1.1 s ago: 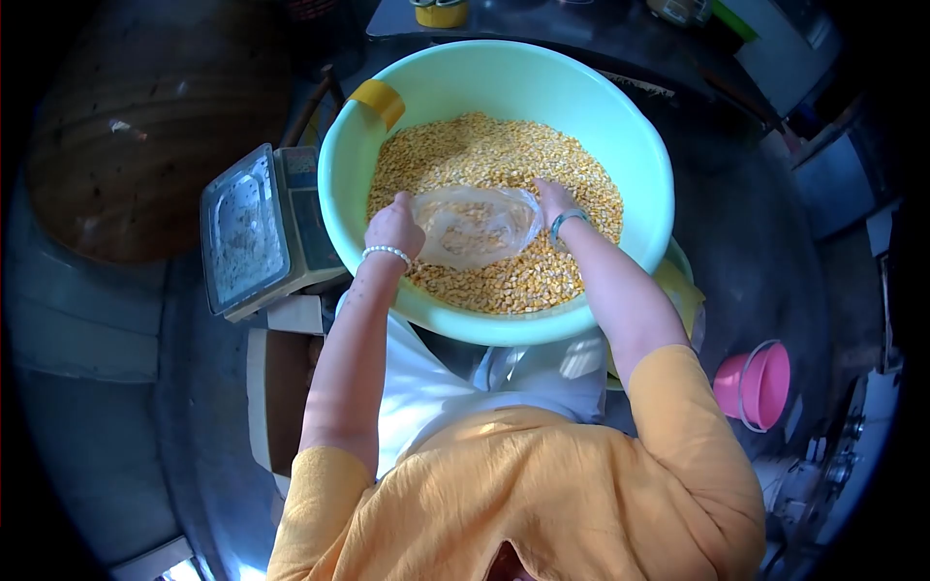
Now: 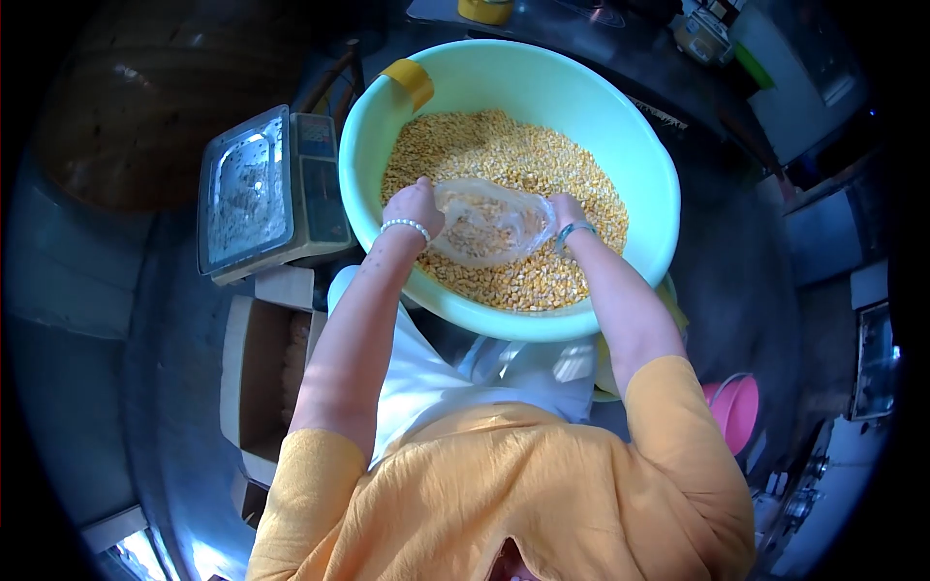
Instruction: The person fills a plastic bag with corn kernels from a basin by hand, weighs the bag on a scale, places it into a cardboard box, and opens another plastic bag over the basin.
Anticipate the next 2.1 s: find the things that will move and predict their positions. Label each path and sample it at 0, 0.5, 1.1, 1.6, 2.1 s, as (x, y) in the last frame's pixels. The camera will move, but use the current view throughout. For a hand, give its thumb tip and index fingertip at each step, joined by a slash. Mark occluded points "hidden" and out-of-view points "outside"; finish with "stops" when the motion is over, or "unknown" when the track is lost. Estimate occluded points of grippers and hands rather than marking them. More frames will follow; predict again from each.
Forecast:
handful of corn kernels: (559, 198) (495, 189) (466, 210) hidden hidden
right hand: (539, 206)/(544, 214) (475, 199)/(479, 209) (460, 194)/(454, 186) (484, 182)/(470, 179) (595, 195)/(596, 181)

